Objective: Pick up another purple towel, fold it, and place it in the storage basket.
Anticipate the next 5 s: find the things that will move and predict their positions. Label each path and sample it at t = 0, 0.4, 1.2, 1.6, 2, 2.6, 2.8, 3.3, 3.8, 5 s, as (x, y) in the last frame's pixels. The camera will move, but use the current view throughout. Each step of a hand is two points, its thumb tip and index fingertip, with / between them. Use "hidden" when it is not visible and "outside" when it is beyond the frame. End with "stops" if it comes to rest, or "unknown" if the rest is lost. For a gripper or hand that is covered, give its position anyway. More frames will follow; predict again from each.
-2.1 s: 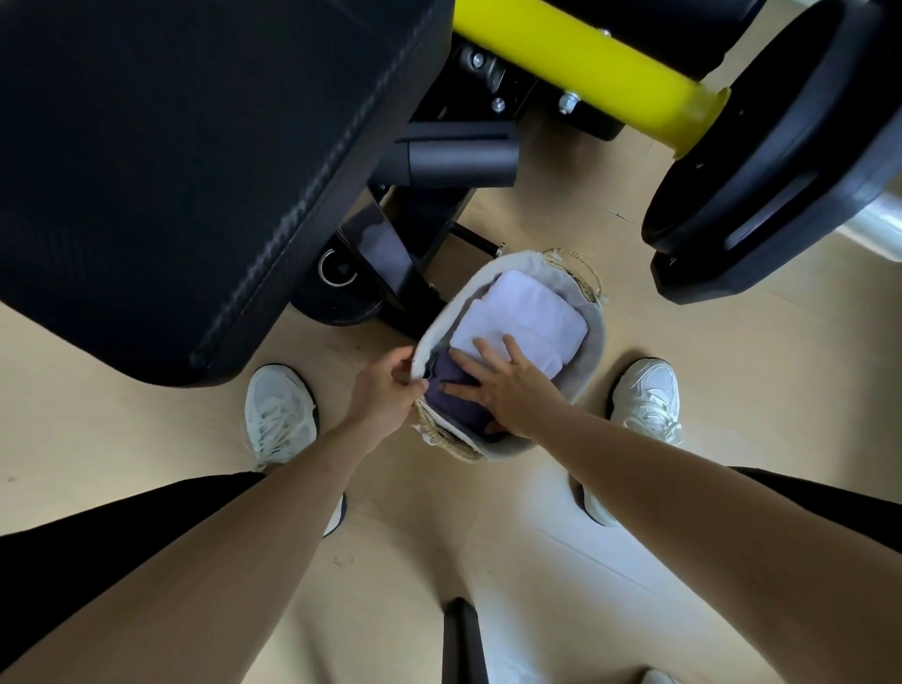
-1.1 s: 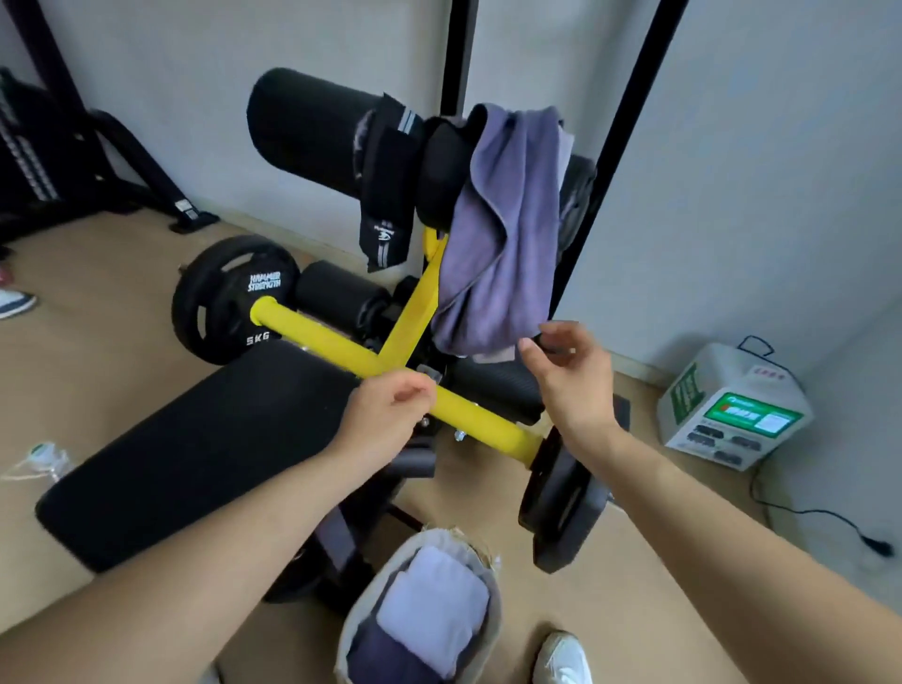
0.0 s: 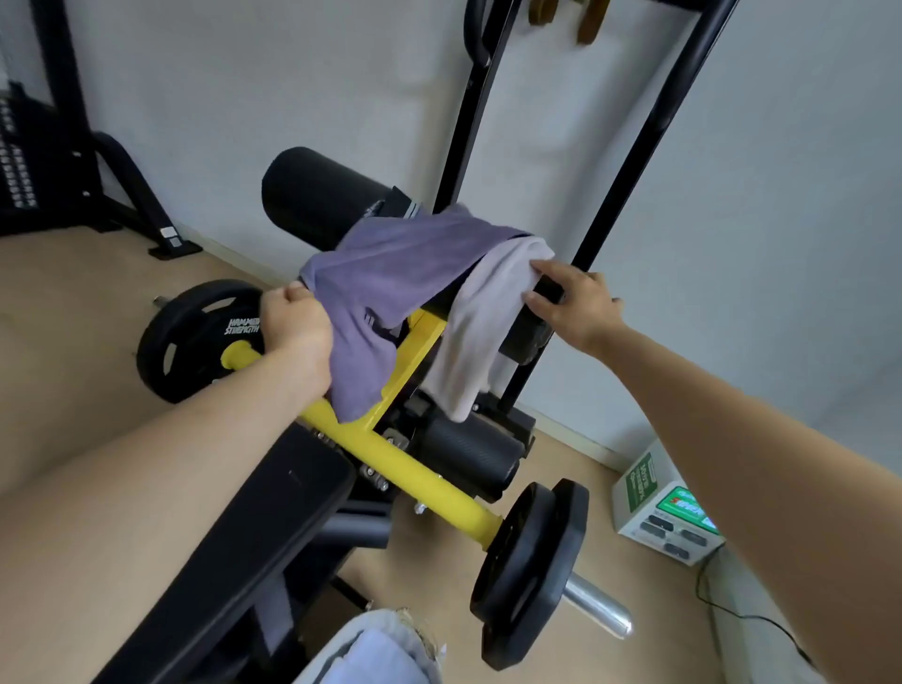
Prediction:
purple towel: (383, 289) (364, 413) outside outside outside outside outside (425, 651) (388, 665) outside
left hand: (299, 290)/(315, 299) (303, 441)/(313, 440) outside (255, 660)/(255, 664) outside outside outside outside (331, 645)/(329, 663) outside/(380, 663)
right hand: (528, 291)/(535, 263) (499, 311)/(527, 262) outside outside outside outside (433, 677)/outside (523, 613)/(517, 619) (507, 622)/(507, 618) (383, 681)/outside

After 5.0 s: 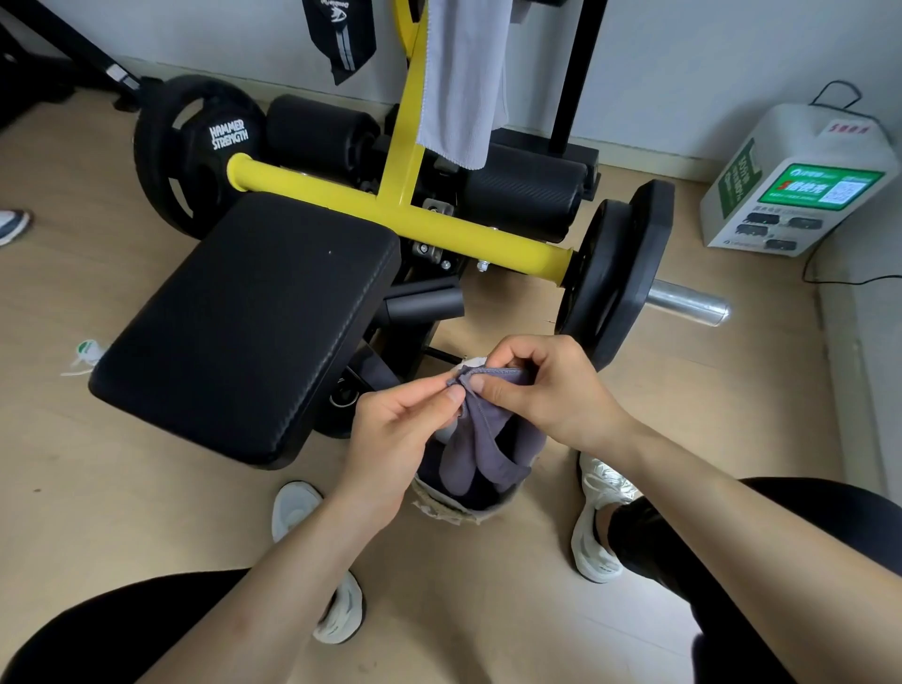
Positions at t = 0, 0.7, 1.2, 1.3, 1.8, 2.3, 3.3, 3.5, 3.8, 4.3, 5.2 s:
purple towel: (486, 434) (475, 424) (474, 415) (477, 415) (476, 369) (494, 403) (478, 448) (475, 428) (477, 451) (471, 408) (528, 400)
left hand: (452, 394)/(464, 368) (415, 376)/(426, 374) (359, 362)/(373, 361) (363, 361)/(377, 363) (352, 360)/(366, 351) (372, 362)/(383, 362) (441, 403)/(477, 391) (426, 398)/(435, 352) (442, 449)/(448, 396) (438, 390)/(444, 383) (465, 470)/(458, 461)
right hand: (471, 380)/(488, 387) (502, 408)/(519, 399) (605, 409)/(617, 398) (615, 398)/(619, 389) (625, 322)/(618, 323) (593, 315)/(600, 328) (480, 407)/(495, 401) (490, 407)/(496, 400) (510, 411)/(509, 399) (524, 410)/(515, 359) (576, 318)/(581, 308)

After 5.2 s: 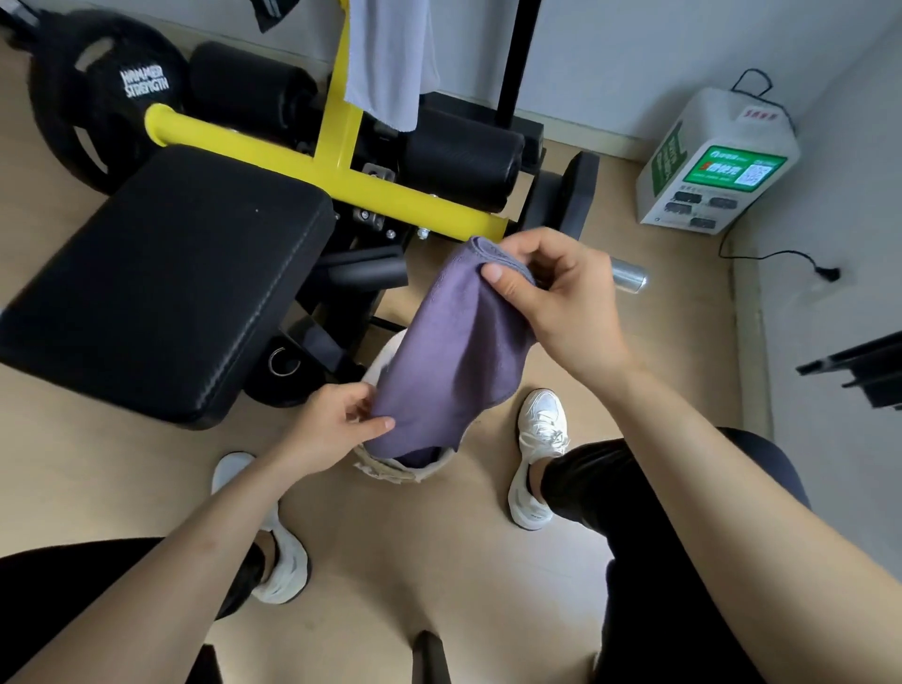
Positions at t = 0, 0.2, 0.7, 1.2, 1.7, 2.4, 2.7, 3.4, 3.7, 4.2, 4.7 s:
purple towel: (451, 353) (474, 352) (436, 339) (400, 386) (405, 368) (417, 351) (385, 373) (401, 376) (418, 356) (409, 337) (409, 331)
left hand: (396, 423)/(390, 416) (379, 436)/(374, 443) (343, 342)/(349, 347) (378, 349)/(380, 349) (373, 355)/(385, 340) (362, 346)/(366, 325) (346, 329)/(342, 338) (405, 379)/(400, 327) (397, 373)/(400, 323) (377, 355)/(368, 319) (350, 322)/(370, 329)
right hand: (489, 272)/(493, 263) (535, 258)/(540, 255) (524, 288)/(526, 281) (415, 345)/(416, 338) (412, 349)/(420, 332) (456, 303)/(463, 265) (446, 342)/(401, 318) (423, 363)/(401, 323) (436, 315)/(430, 310) (458, 295)/(452, 304) (455, 295)/(447, 292)

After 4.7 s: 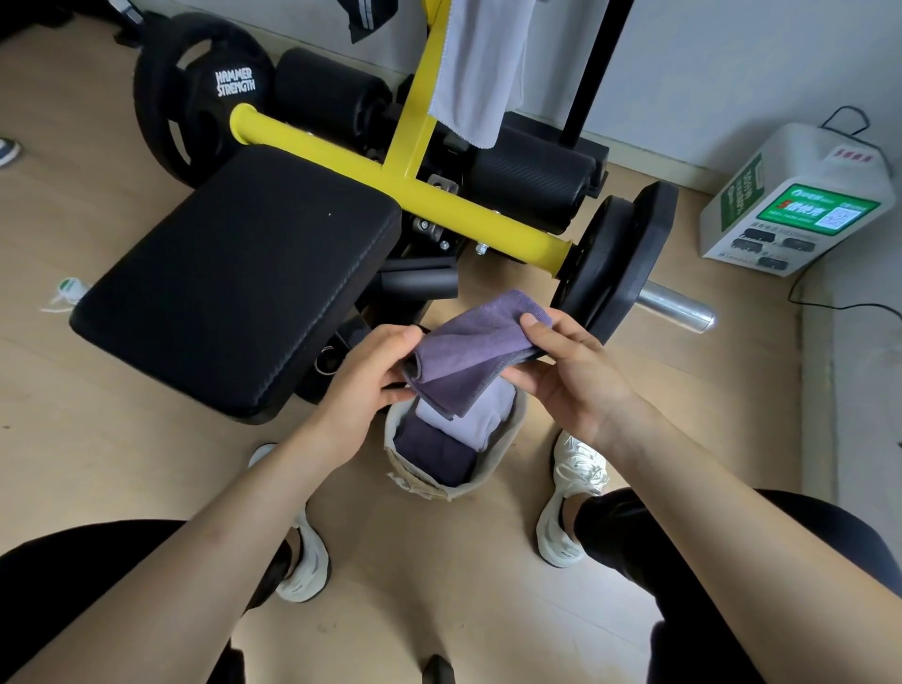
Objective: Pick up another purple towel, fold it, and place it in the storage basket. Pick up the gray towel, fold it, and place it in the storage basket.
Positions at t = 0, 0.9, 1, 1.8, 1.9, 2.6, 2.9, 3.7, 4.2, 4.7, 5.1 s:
purple towel: (472, 353) (456, 417) (454, 421) (434, 440) (429, 441) (428, 436) (433, 450) stops
light gray towel: (481, 68) (481, 68) (481, 68) (481, 68) (481, 68) (481, 68) (481, 68) outside (468, 170) (420, 404) (412, 454)
left hand: (414, 337)/(430, 345) (416, 408)/(408, 378) (419, 407)/(412, 377) (414, 433)/(390, 404) (411, 433)/(394, 408) (396, 429)/(396, 400) (412, 395)/(426, 384) (357, 298)/(346, 259) (407, 279)/(421, 273) (419, 355)/(443, 345) (414, 404)/(437, 398)
right hand: (522, 320)/(513, 315) (493, 427)/(503, 394) (486, 434)/(499, 400) (459, 463)/(469, 430) (452, 469)/(434, 427) (455, 460)/(437, 417) (474, 366)/(475, 367) (477, 23)/(481, 36) (465, 317)/(493, 330) (484, 392)/(490, 417) (425, 413)/(421, 404)

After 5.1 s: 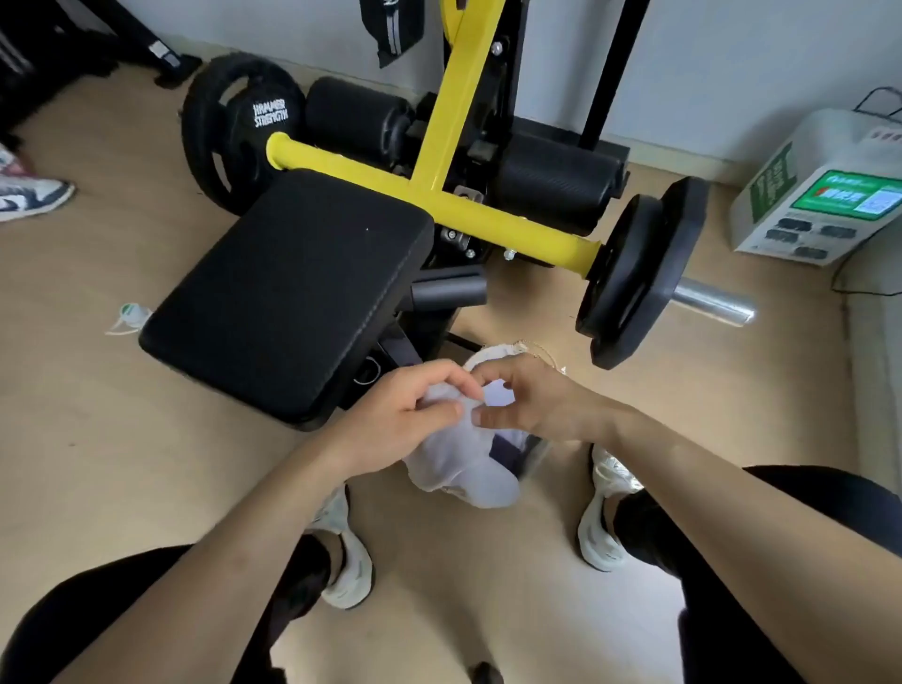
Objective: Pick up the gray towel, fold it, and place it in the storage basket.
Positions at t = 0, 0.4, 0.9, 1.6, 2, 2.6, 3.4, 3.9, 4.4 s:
light gray towel: (458, 454) (453, 423) (432, 404) (447, 364) (463, 420) (460, 364) (479, 369) (484, 399) (528, 323)
left hand: (461, 404)/(482, 398) (438, 398)/(445, 399) (424, 342)/(414, 360) (402, 302)/(399, 301) (492, 378)/(486, 368) (426, 329)/(420, 332) (430, 336)/(435, 328) (463, 349)/(475, 340) (442, 355)/(442, 362)
right hand: (469, 414)/(464, 405) (480, 415)/(481, 398) (498, 421)/(502, 419) (540, 346)/(536, 346) (498, 369)/(498, 360) (517, 363)/(527, 354) (566, 279)/(571, 284) (482, 350)/(478, 347) (591, 266)/(583, 272)

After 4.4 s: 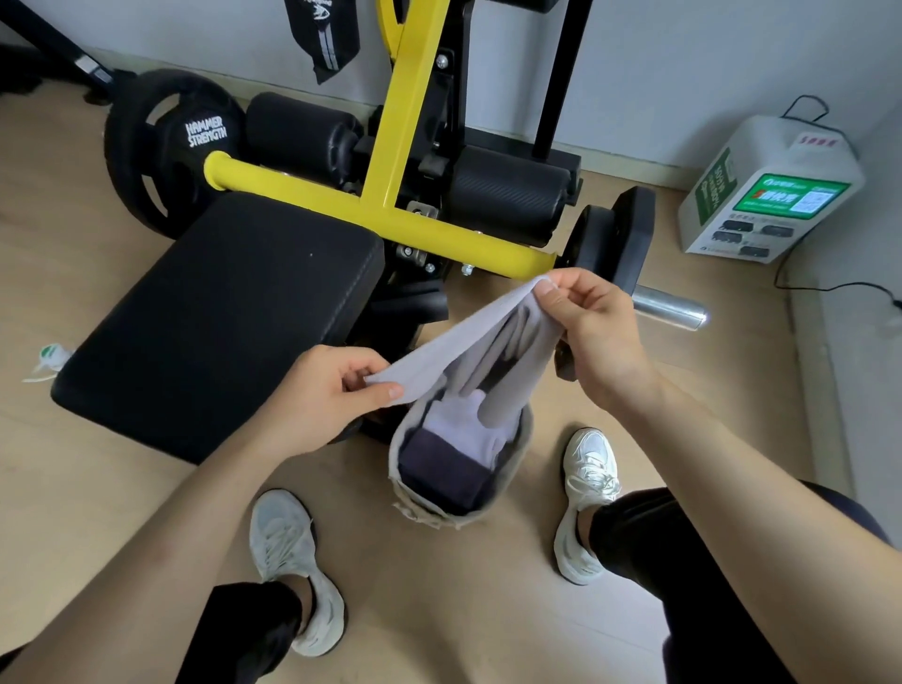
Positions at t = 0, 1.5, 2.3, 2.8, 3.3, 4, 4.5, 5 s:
light gray towel: (486, 346) (458, 424) (500, 394) (512, 410) (496, 400) (465, 372) (451, 371) (472, 405)
left hand: (396, 389)/(396, 396) (426, 374)/(449, 362) (450, 414)/(452, 404) (412, 461)/(421, 458) (383, 422)/(381, 418) (311, 335)/(299, 299) (321, 327)/(326, 329) (413, 366)/(415, 363)
right hand: (544, 285)/(537, 291) (459, 366)/(454, 358) (542, 306)/(545, 307) (591, 302)/(590, 302) (610, 301)/(610, 300) (586, 305)/(588, 306) (584, 320)/(589, 322) (520, 338)/(524, 342)

